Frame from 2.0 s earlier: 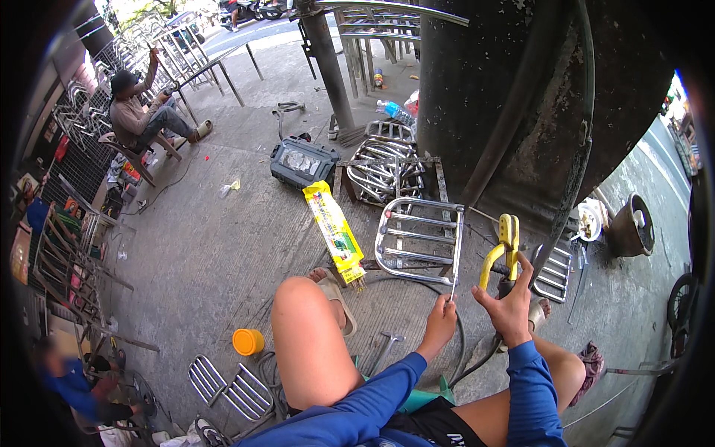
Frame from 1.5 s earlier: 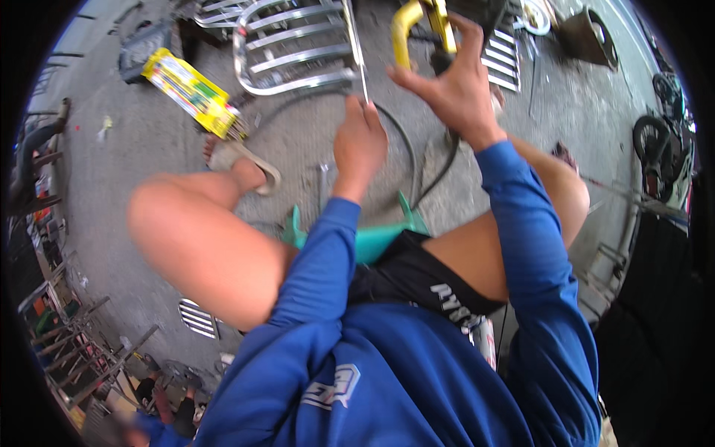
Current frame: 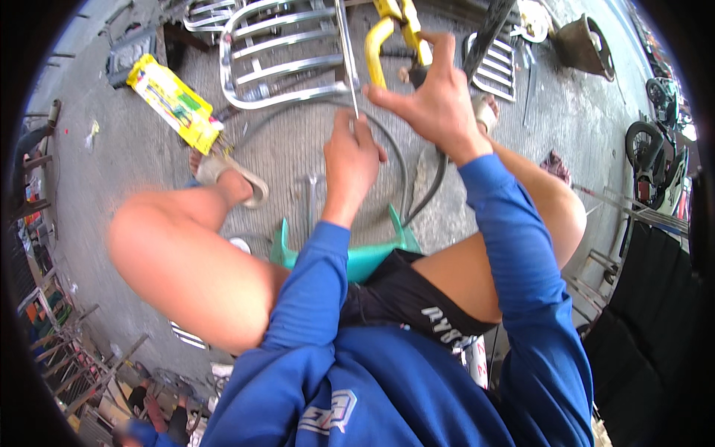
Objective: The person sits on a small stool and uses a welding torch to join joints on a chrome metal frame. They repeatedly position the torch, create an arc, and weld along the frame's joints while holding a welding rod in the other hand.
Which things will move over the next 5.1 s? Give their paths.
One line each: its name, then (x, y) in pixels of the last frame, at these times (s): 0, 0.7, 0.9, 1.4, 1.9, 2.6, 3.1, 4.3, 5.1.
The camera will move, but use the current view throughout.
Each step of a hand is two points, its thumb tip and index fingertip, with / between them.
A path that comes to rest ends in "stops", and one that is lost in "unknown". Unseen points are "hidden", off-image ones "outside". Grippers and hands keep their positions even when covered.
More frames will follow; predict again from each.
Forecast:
thin silver filler rod: (350, 67) (348, 72) (348, 72) (350, 84) (347, 68) (347, 68) (346, 68) (345, 68) (346, 75)

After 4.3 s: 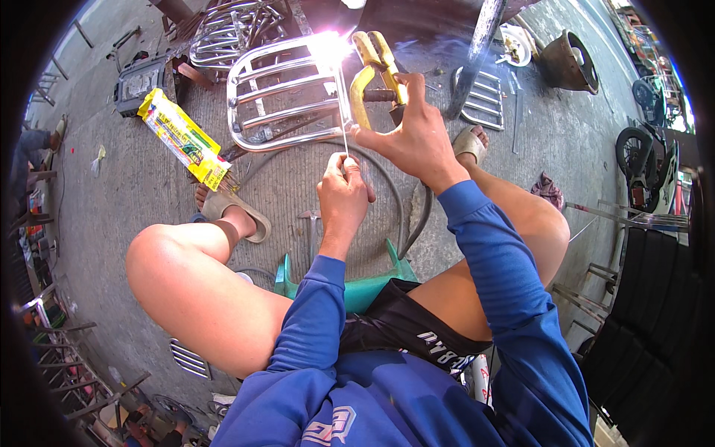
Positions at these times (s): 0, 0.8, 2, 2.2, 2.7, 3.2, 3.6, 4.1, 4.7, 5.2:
yellow electrode holder with black handle: (394, 84) (394, 85) (391, 85) (391, 85) (389, 85) (387, 85) (387, 85) (406, 73) (409, 104) (402, 109)
thin silver filler rod: (341, 112) (342, 119) (341, 112) (341, 112) (341, 112) (341, 112) (341, 112) (332, 108) (350, 136) (353, 136)
left hand: (350, 159)/(357, 165) (350, 159)/(358, 165) (349, 158)/(358, 164) (349, 159)/(359, 163) (349, 159)/(358, 163) (349, 158)/(358, 162) (349, 159)/(358, 164) (350, 159)/(358, 161) (366, 185)/(368, 178) (368, 178)/(371, 172)
right hand: (358, 133)/(399, 86) (356, 132)/(398, 83) (356, 133)/(397, 86) (356, 132)/(396, 85) (355, 132)/(395, 85) (353, 131)/(394, 84) (355, 131)/(393, 86) (361, 117)/(414, 75) (374, 140)/(414, 96) (369, 143)/(409, 95)

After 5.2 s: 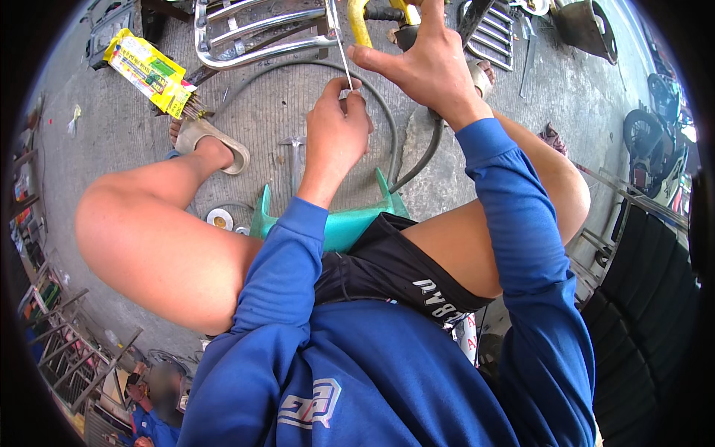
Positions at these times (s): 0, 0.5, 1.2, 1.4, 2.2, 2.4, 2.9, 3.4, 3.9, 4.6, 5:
yellow electrode holder with black handle: (402, 13) (395, 3) (390, 3) (390, 3) (387, 2) (387, 2) (387, 3) (384, 2) stops
right hand: (359, 48)/(412, 1) (352, 56)/(405, 6) (352, 56)/(399, 9) (349, 55)/(396, 8) (346, 53)/(395, 5) (348, 54)/(395, 6) (345, 54)/(394, 9) stops

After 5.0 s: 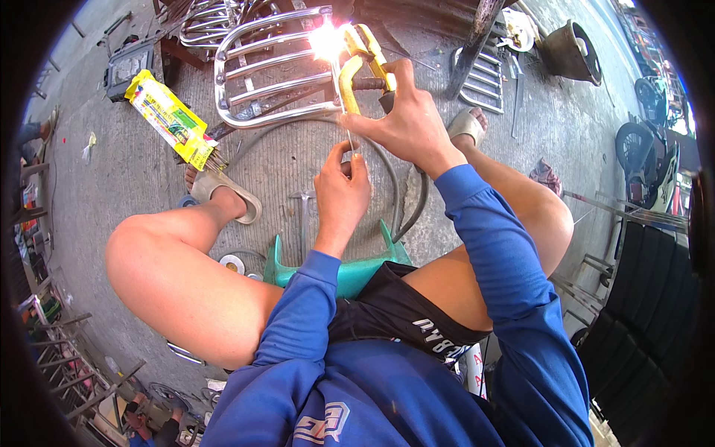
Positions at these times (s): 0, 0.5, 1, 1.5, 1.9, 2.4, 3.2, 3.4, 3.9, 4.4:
left hand: (357, 159)/(353, 150) (357, 159)/(355, 151) (358, 158)/(357, 152) (356, 157)/(357, 152) (358, 155)/(363, 150) (355, 148)/(362, 145) stops
right hand: (347, 120)/(387, 74) (345, 119)/(385, 72) (348, 114)/(397, 69) (348, 120)/(391, 72) (346, 122)/(390, 76) (348, 113)/(399, 64) (341, 117)/(387, 61) (347, 112)/(392, 62) (344, 117)/(386, 71) (341, 118)/(383, 74)

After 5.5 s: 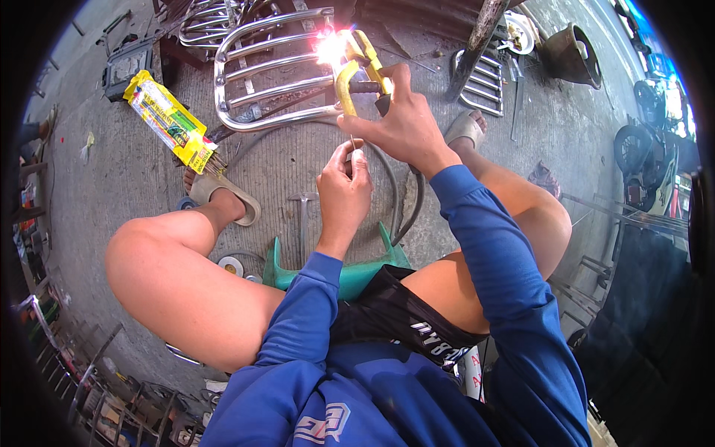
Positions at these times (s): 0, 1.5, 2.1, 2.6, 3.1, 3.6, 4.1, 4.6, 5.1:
yellow electrode holder with black handle: (377, 75) (374, 77) (371, 76) (370, 76) (369, 77) (397, 66) (390, 84) (381, 88) (370, 79)
right hand: (343, 123)/(384, 76) (343, 123)/(382, 79) (342, 124)/(381, 78) (340, 124)/(379, 79) (340, 125)/(375, 74) (363, 92)/(410, 71) (355, 109)/(398, 72) (343, 113)/(389, 76) (340, 123)/(383, 76)

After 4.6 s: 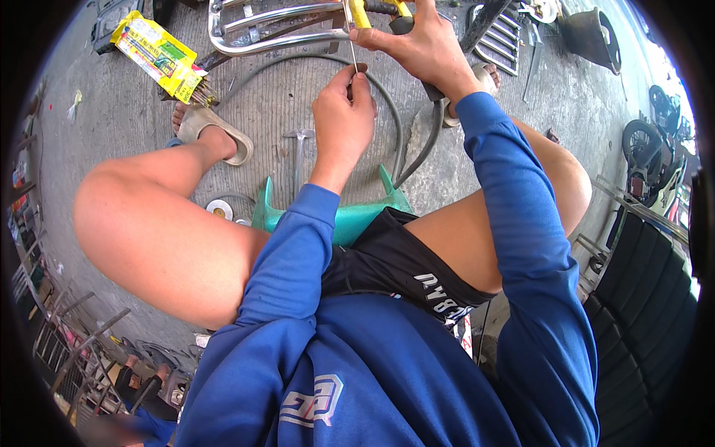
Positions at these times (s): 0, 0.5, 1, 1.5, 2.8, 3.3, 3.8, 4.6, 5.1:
yellow electrode holder with black handle: (399, 13) (387, 5) (387, 3) outside (502, 73) (505, 72) (509, 70) (411, 65) (389, 61)
thin silver filler rod: (350, 38) (349, 34) (348, 29) (339, 26) (146, 98) (144, 100) (148, 106) (294, 79) (283, 49)
brown coated welding electrode: hidden hidden hidden hidden hidden hidden hidden (313, 61) (337, 30)
left hand: (362, 77)/(366, 74) (363, 81)/(364, 72) (360, 85)/(362, 75) (363, 78)/(366, 77) (200, 91)/(183, 104) (197, 86)/(195, 92) (204, 88)/(186, 102) (359, 119)/(331, 130) (354, 93)/(322, 96)
right hand: (354, 33)/(408, 6) (350, 45)/(401, 6) (350, 44)/(395, 10) (363, 24)/outside outside unknown

